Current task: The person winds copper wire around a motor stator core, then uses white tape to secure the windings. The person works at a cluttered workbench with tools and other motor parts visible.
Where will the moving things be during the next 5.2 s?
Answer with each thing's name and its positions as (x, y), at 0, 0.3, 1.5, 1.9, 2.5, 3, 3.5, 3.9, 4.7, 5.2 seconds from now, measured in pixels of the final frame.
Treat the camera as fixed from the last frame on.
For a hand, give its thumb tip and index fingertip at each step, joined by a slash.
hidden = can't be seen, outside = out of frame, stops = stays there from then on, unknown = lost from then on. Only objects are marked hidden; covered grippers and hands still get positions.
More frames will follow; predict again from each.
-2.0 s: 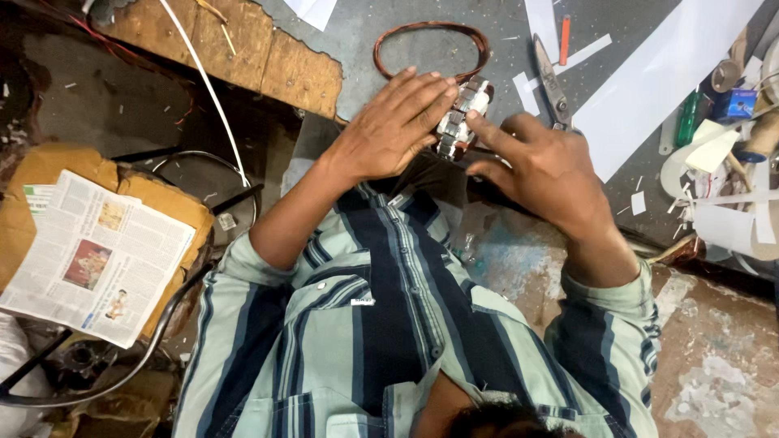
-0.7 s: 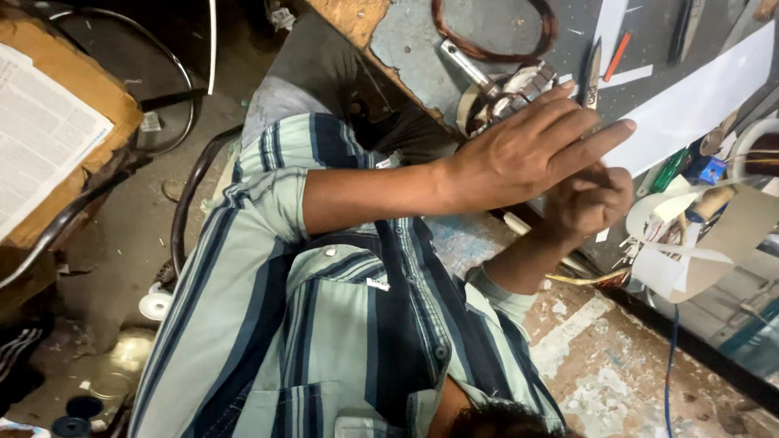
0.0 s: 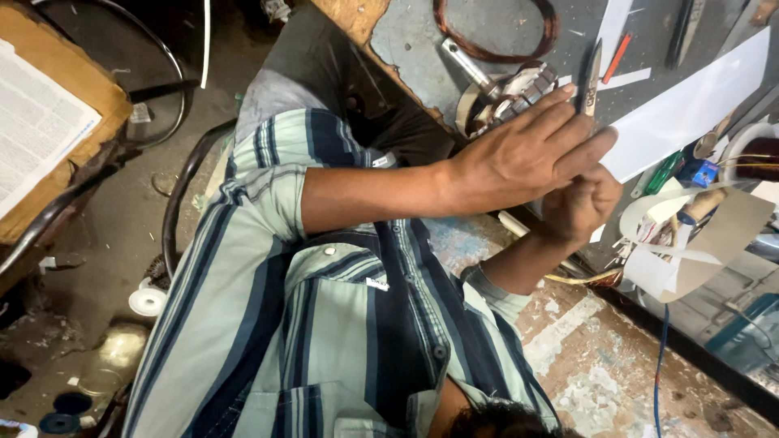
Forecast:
motor stator core with metal shaft: (516, 95) (516, 95) (516, 95) (516, 95) (516, 95) (533, 102) (527, 103) (526, 104) (538, 101) (539, 101)
left hand: (577, 154)/(608, 125) (574, 157)/(590, 124) (559, 163)/(601, 140) (554, 181)/(576, 173) (509, 180)/(513, 173) (490, 141)/(504, 126) (514, 76)/(545, 58) (501, 45)/(518, 38) (508, 179)/(526, 161) (490, 152)/(505, 141)
right hand: (598, 184)/(567, 179) (578, 172)/(575, 150) (566, 158)/(566, 157) (496, 171)/(539, 141) (530, 136)/(529, 123) (524, 136)/(530, 131) (523, 131)/(528, 127) (522, 132)/(528, 130) (513, 143)/(531, 130) (518, 137)/(531, 133)

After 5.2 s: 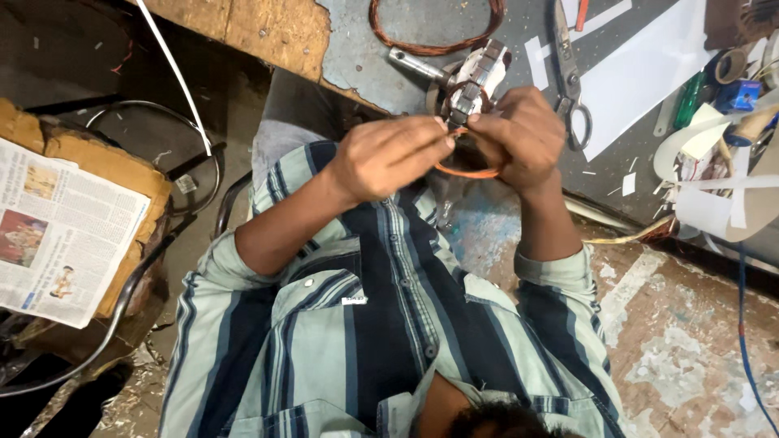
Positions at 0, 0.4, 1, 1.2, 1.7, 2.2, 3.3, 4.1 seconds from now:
motor stator core with metal shaft: (472, 84) (478, 82) (475, 88) (476, 87) (482, 90) (478, 94) (486, 86) (499, 103)
copper wire coil: (467, 153) (462, 152) (454, 141) (460, 113) (478, 96) (474, 95) hidden hidden
left hand: (436, 150)/(444, 137) (436, 135)/(452, 120) (428, 111)/(444, 104) (436, 98)/(444, 80) (447, 98)/(476, 65) (451, 94)/(468, 74) (477, 114)/(500, 79) (508, 119)/(527, 95)
right hand: (465, 125)/(475, 118) (467, 126)/(475, 122) (468, 130)/(483, 133) (495, 127)/(492, 121) (495, 111)/(503, 100) (494, 107)/(500, 90) (499, 120)/(488, 100) (537, 116)/(533, 116)

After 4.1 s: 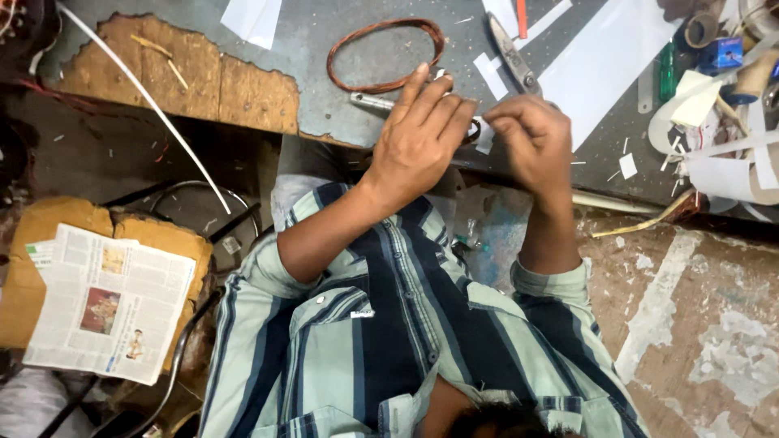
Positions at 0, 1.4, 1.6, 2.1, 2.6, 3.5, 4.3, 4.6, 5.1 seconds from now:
motor stator core with metal shaft: (448, 112) (418, 102) (420, 105) (431, 111) (436, 108) (443, 112) (423, 100) stops
copper wire coil: hidden (446, 153) (439, 165) (423, 156) (425, 155) (433, 121) (410, 122) stops
small white insulation paper piece: hidden hidden hidden hidden hidden hidden (455, 184) (438, 180) (420, 165)
left hand: (459, 124)/(469, 99) (437, 172)/(440, 165) (435, 179)/(436, 174) (411, 153)/(408, 150) (403, 152)/(412, 140) (415, 130)/(398, 81) (438, 204)/(439, 183) (426, 182)/(434, 164) (390, 148)/(375, 123)
right hand: (495, 115)/(491, 115) (447, 136)/(443, 118) (438, 153)/(436, 137) (449, 150)/(446, 144) (441, 158)/(446, 143) (463, 135)/(468, 121) (466, 185)/(473, 179) (444, 190)/(446, 172) (428, 165)/(427, 160)

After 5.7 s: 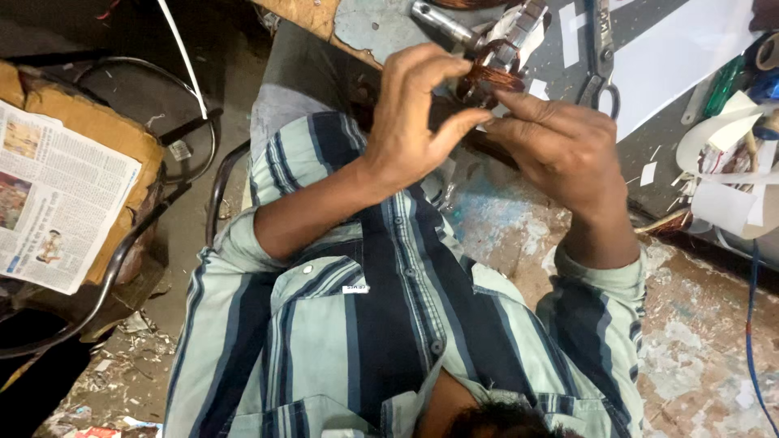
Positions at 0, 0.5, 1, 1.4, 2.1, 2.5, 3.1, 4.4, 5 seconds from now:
motor stator core with metal shaft: (505, 51) (499, 45) (501, 39) (496, 45) (496, 52) (500, 51) (501, 58) (541, 71) (542, 70)
copper wire coil: (493, 77) (485, 58) (483, 65) (482, 70) (484, 75) (483, 80) (487, 80) (526, 118) (526, 107)
left hand: (479, 104)/(457, 51) (472, 101)/(449, 45) (473, 91)/(463, 31) (471, 90)/(468, 54) (464, 86)/(471, 68) (474, 93)/(469, 69) (461, 85)/(470, 67) (506, 118)/(505, 103) (505, 124)/(504, 91)
right hand: (497, 130)/(497, 128) (498, 115)/(488, 114) (502, 89)/(506, 89) (504, 89)/(505, 104) (498, 102)/(507, 96) (489, 104)/(540, 48) (496, 97)/(533, 46) (525, 115)/(536, 107) (487, 141)/(515, 131)

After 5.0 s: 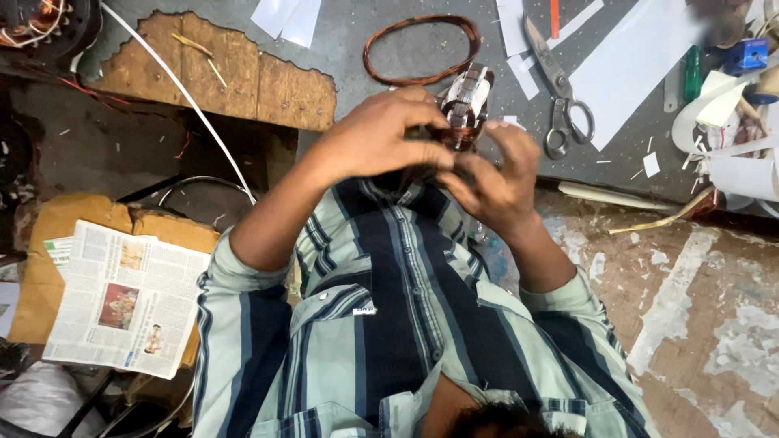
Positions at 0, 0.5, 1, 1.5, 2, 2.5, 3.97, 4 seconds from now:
copper wire coil: (453, 136) (451, 154) (454, 146) (457, 145) (451, 143) (454, 138) (443, 125) (444, 125)
left hand: (445, 154)/(441, 129) (440, 152)/(442, 138) (452, 125)/(459, 103) (450, 117)/(460, 94) (437, 109)/(441, 95) (417, 149)/(438, 140) (423, 106)/(447, 90) (420, 109)/(448, 91)
right hand: (444, 171)/(463, 157) (466, 151)/(474, 140) (480, 123)/(483, 111) (476, 121)/(480, 110) (476, 114)/(482, 108) (481, 157)/(469, 142) (474, 114)/(478, 109) (474, 116)/(478, 110)

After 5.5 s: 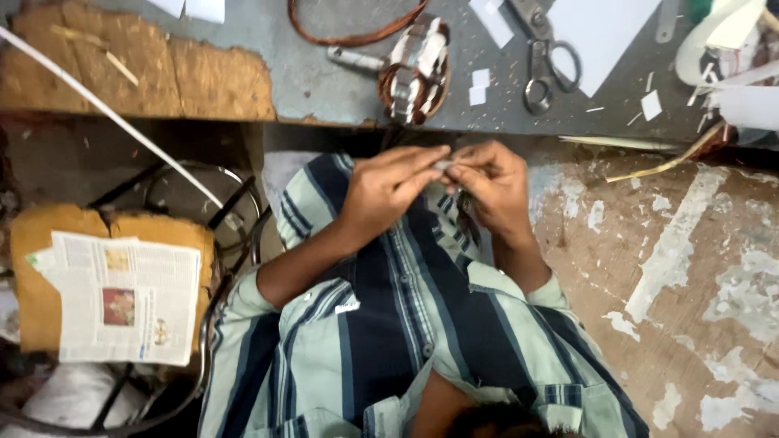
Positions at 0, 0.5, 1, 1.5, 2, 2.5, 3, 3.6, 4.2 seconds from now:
motor stator core with metal shaft: (415, 69) (415, 69) (412, 69) (412, 67) (408, 73) (401, 68) (396, 59) (395, 79) (407, 74)
copper wire coil: (407, 94) (407, 94) (397, 97) (388, 95) (379, 92) (370, 90) (372, 96) (374, 102) (392, 99)
small white insulation paper piece: (443, 165) (424, 159) (423, 76) (406, 72) (406, 80) (399, 78) hidden hidden hidden
left hand: (432, 172)/(438, 148) (407, 164)/(409, 151) (394, 105)/(385, 57) (392, 106)/(388, 63) (389, 107)/(370, 46) (384, 112)/(359, 39) (374, 108)/(371, 70) (354, 76)/(365, 54) (375, 92)/(383, 68)
right hand: (455, 167)/(462, 161) (431, 163)/(432, 152) (438, 85)/(439, 75) (424, 83)/(425, 68) (424, 84)/(429, 73) (413, 84)/(418, 78) (408, 89)/(408, 77) (421, 103)/(424, 77) (403, 104)/(418, 92)

